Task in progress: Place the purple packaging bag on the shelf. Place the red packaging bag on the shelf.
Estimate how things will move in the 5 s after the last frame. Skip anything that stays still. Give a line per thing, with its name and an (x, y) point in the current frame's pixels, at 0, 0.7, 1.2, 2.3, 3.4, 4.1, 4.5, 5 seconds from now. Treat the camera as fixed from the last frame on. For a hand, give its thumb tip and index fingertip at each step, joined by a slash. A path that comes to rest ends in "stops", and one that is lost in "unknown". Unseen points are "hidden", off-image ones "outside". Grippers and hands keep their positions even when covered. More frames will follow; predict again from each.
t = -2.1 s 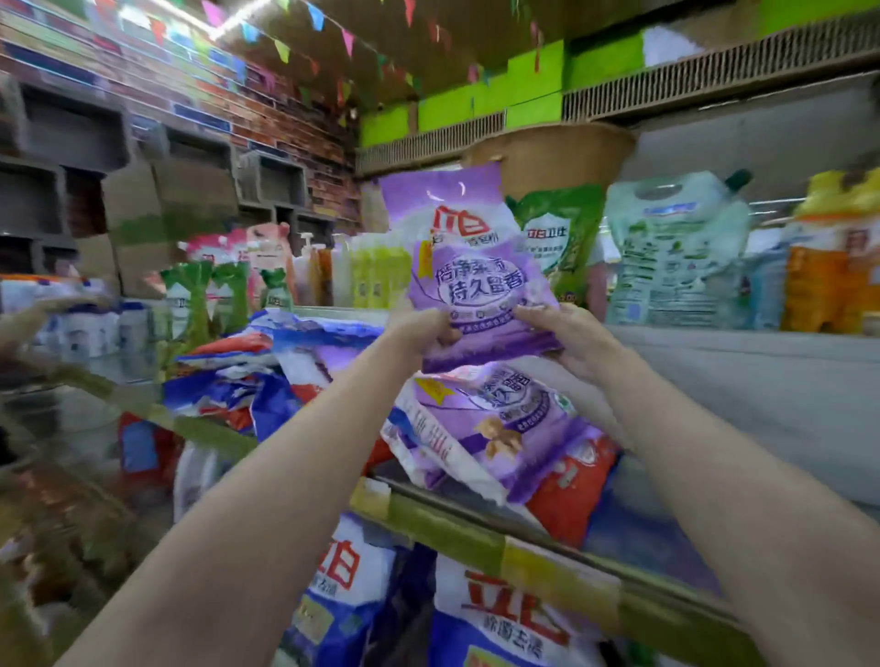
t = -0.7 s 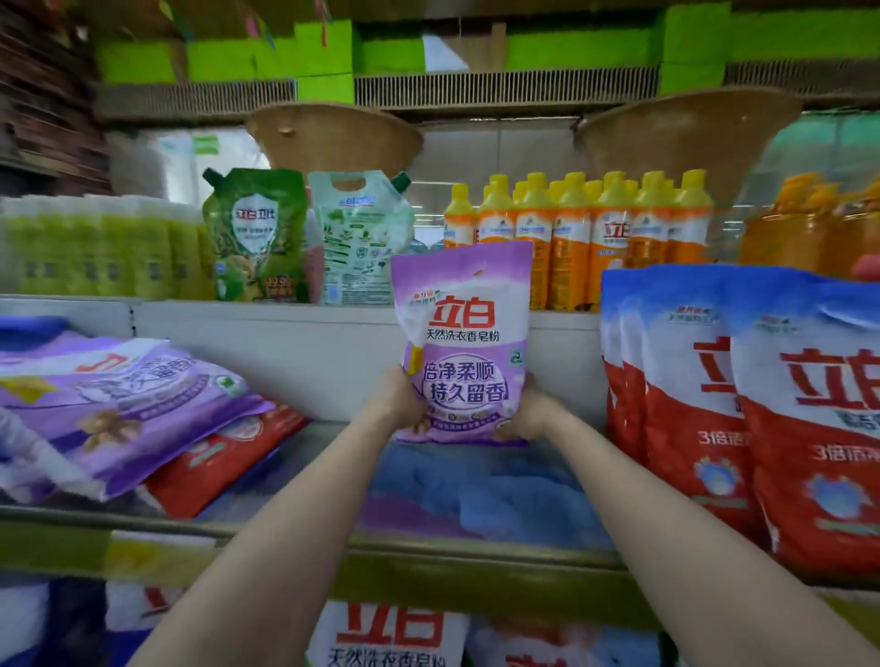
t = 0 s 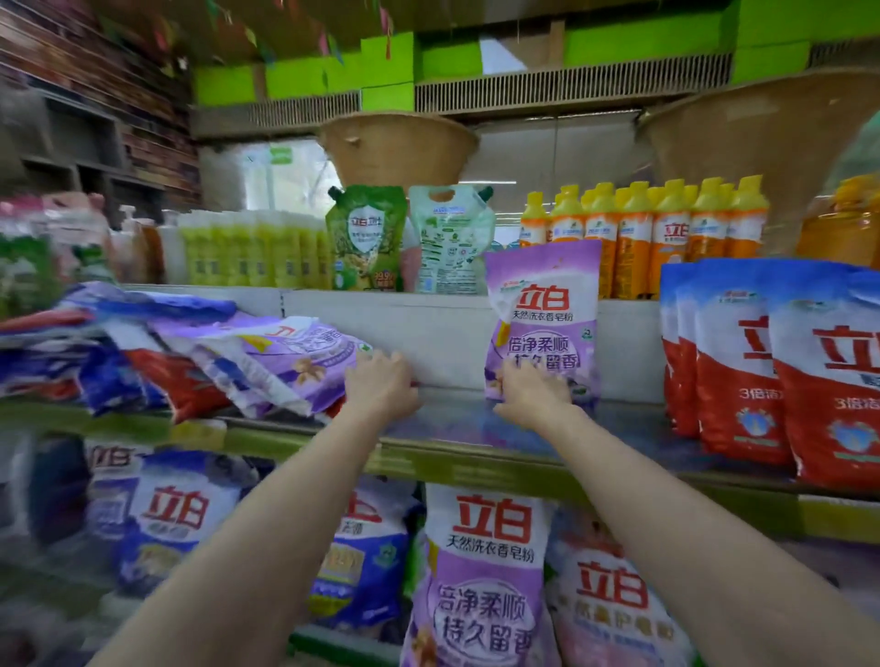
purple detergent bag: (291, 355) (291, 355) (294, 356) (385, 299) (536, 327) stops
red detergent bag: (357, 407) (357, 407) (357, 407) (357, 407) (357, 407) (357, 407) (357, 407) (294, 376)
left hand: (414, 387)/(396, 365) (222, 415)/(200, 376) (277, 356)/(256, 391) (361, 341)/(331, 321) (503, 371)/(477, 361) (355, 380)/(341, 366) (203, 388)/(188, 371) (264, 396)/(239, 404)
right hand: (505, 398)/(514, 366) (338, 403)/(348, 364) (341, 363)/(352, 347) (398, 358)/(419, 348) (553, 396)/(587, 380) (446, 393)/(454, 364) (313, 394)/(320, 356) (320, 380)/(325, 352)

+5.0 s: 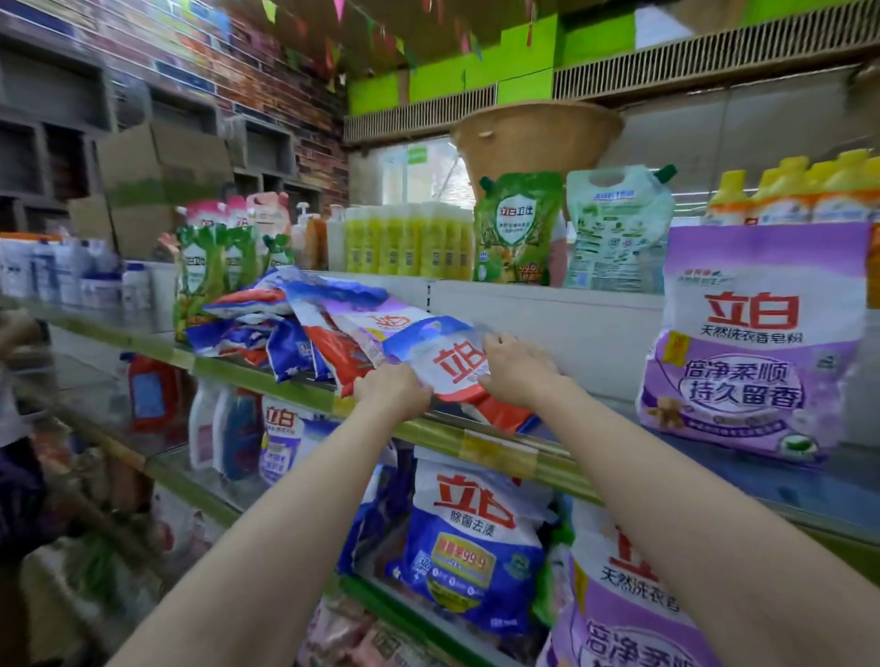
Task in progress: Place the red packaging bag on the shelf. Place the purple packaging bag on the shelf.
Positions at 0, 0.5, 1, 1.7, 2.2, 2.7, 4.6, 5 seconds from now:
red detergent bag: (450, 364) (474, 366) (505, 321) (556, 325) stops
purple detergent bag: (374, 326) (374, 326) (374, 326) (374, 326) (374, 326) (415, 340) (534, 294) (743, 325)
left hand: (426, 381)/(402, 386) (439, 356)/(431, 354) (452, 297)/(454, 295) (506, 303)/(509, 301) (488, 324)/(483, 320) (422, 353)/(397, 322) (490, 287)/(488, 296) (669, 307)/(654, 304)
right hand: (480, 372)/(485, 344) (525, 368)/(536, 372) (531, 347)/(530, 351) (587, 356)/(603, 361) (589, 343)/(615, 322) (469, 379)/(481, 350) (568, 348)/(578, 331) (771, 392)/(788, 355)

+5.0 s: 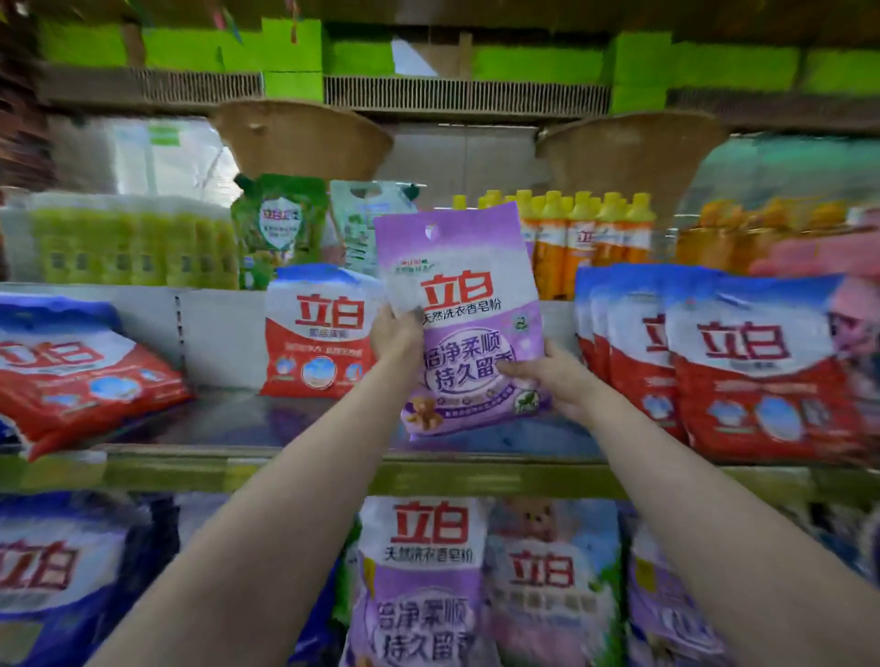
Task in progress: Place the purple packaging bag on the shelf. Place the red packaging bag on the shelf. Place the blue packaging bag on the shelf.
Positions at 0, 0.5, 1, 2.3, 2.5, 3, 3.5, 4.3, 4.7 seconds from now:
purple detergent bag: (463, 320) (514, 334) (519, 337) (379, 375) (379, 375) (379, 375) (379, 375) (379, 375) hidden
red detergent bag: (69, 378) (69, 378) (69, 378) (65, 375) (78, 376) (201, 324) (320, 333) (331, 342) (331, 342)
left hand: (416, 309)/(407, 307) (478, 339)/(459, 341) (437, 390)/(418, 371) (26, 382)/outside (16, 374)/outside (98, 313)/(106, 312) (255, 344)/(256, 338) (114, 362)/(99, 343) outside
right hand: (486, 370)/(496, 340) (528, 387)/(544, 359) (557, 385)/(577, 346) (127, 384)/(158, 356) (136, 375)/(175, 358) (212, 362)/(228, 354) (343, 365)/(357, 347) (200, 375)/(209, 348) (36, 368)/(45, 328)

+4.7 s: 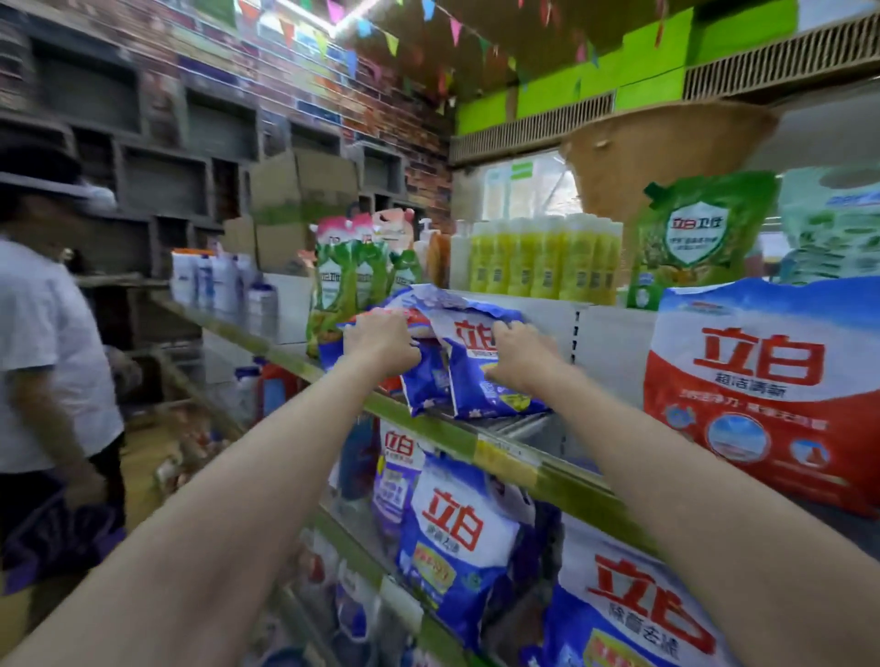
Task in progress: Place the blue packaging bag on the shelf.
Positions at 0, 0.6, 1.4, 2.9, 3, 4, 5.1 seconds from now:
blue detergent bag: (433, 300) (440, 304) (488, 221) (569, 335) (563, 342) (505, 314) (505, 314)
left hand: (407, 348)/(394, 329) (399, 296)/(394, 290) (459, 206)/(458, 224) (540, 304)/(541, 305) (532, 336)/(531, 339) (446, 386)/(451, 352) (482, 367)/(459, 358)
right hand: (490, 365)/(496, 332) (439, 317)/(453, 332) (439, 250)/(471, 231) (576, 354)/(584, 351) (576, 369)/(583, 372) (496, 407)/(529, 379) (548, 377)/(575, 362)

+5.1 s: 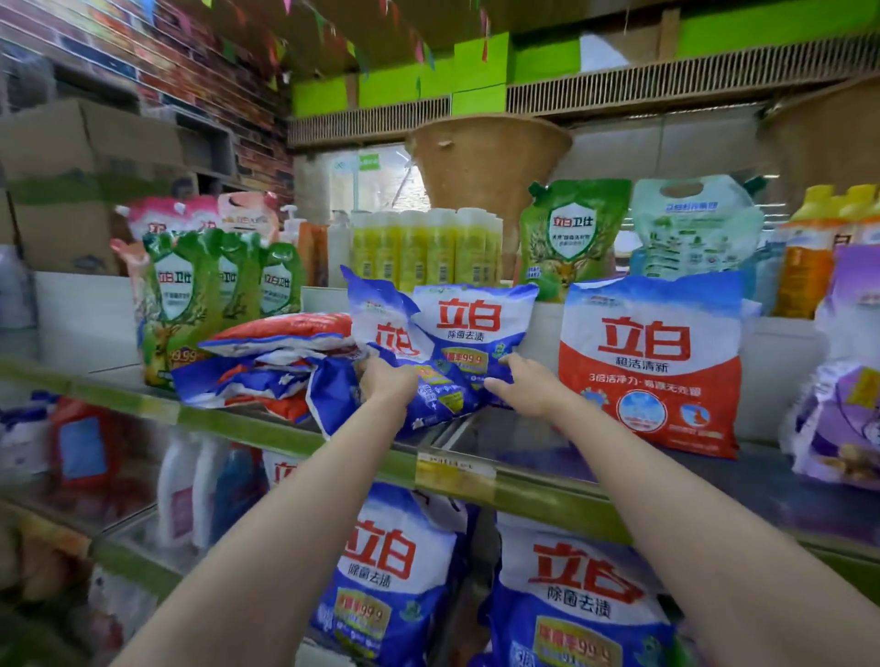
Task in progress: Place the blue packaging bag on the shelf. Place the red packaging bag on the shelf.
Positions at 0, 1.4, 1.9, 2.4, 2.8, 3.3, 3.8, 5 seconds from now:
blue detergent bag: (406, 358) (482, 334) stops
red detergent bag: (282, 333) (282, 333) (282, 333) (270, 332) (263, 330) (292, 264) (482, 259) (651, 363)
left hand: (410, 376)/(379, 369) (453, 388)/(438, 369) (355, 364)/(336, 376) (218, 322)/(201, 344) (242, 325)/(232, 353) (264, 307)/(257, 305) (430, 325)/(430, 307) (592, 406)/(561, 392)
right hand: (484, 379)/(501, 360) (504, 407)/(522, 396) (400, 362)/(422, 343) (366, 322)/(372, 331) (311, 316)/(321, 337) (336, 323)/(356, 284) (519, 338)/(538, 297) (689, 444)/(705, 412)

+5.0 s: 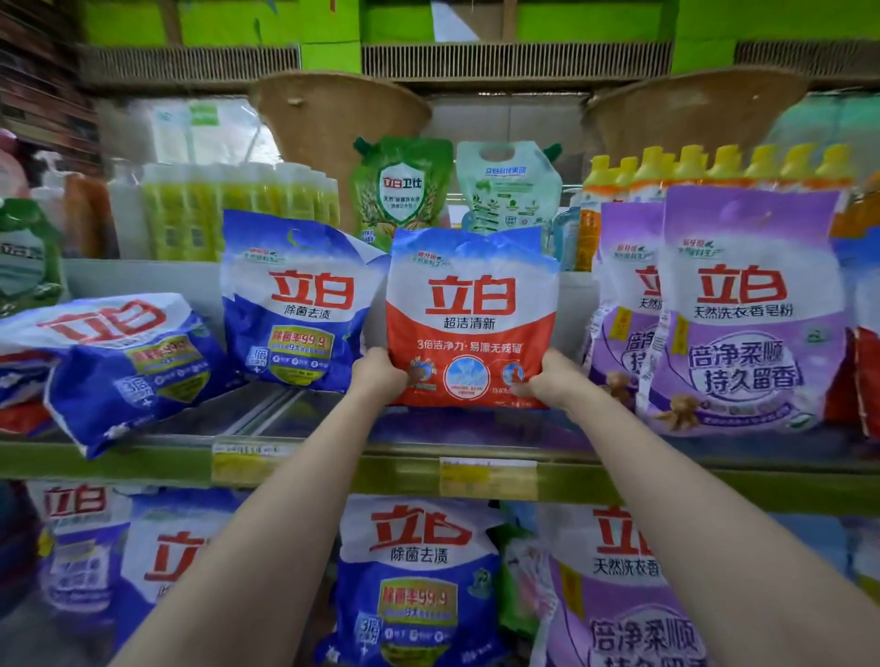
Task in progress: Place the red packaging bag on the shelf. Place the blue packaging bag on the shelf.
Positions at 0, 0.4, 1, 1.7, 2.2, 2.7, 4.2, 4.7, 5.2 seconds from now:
blue detergent bag: (131, 360) (131, 360) (131, 360) (112, 353) (127, 344) (223, 283) (301, 320) stops
left hand: (418, 366)/(392, 357) (410, 375)/(381, 344) (205, 386)/(173, 344) (110, 384)/(51, 405) (86, 368)/(67, 358) (151, 313)/(146, 296) (13, 346)/outside outside outside
right hand: (500, 391)/(516, 360) (505, 376)/(534, 365) (315, 381)/(320, 341) (180, 395)/(180, 346) (211, 373)/(236, 345) (250, 365)/(254, 331) (154, 385)/(171, 335) (29, 425)/(55, 361) (108, 355)/(131, 351)

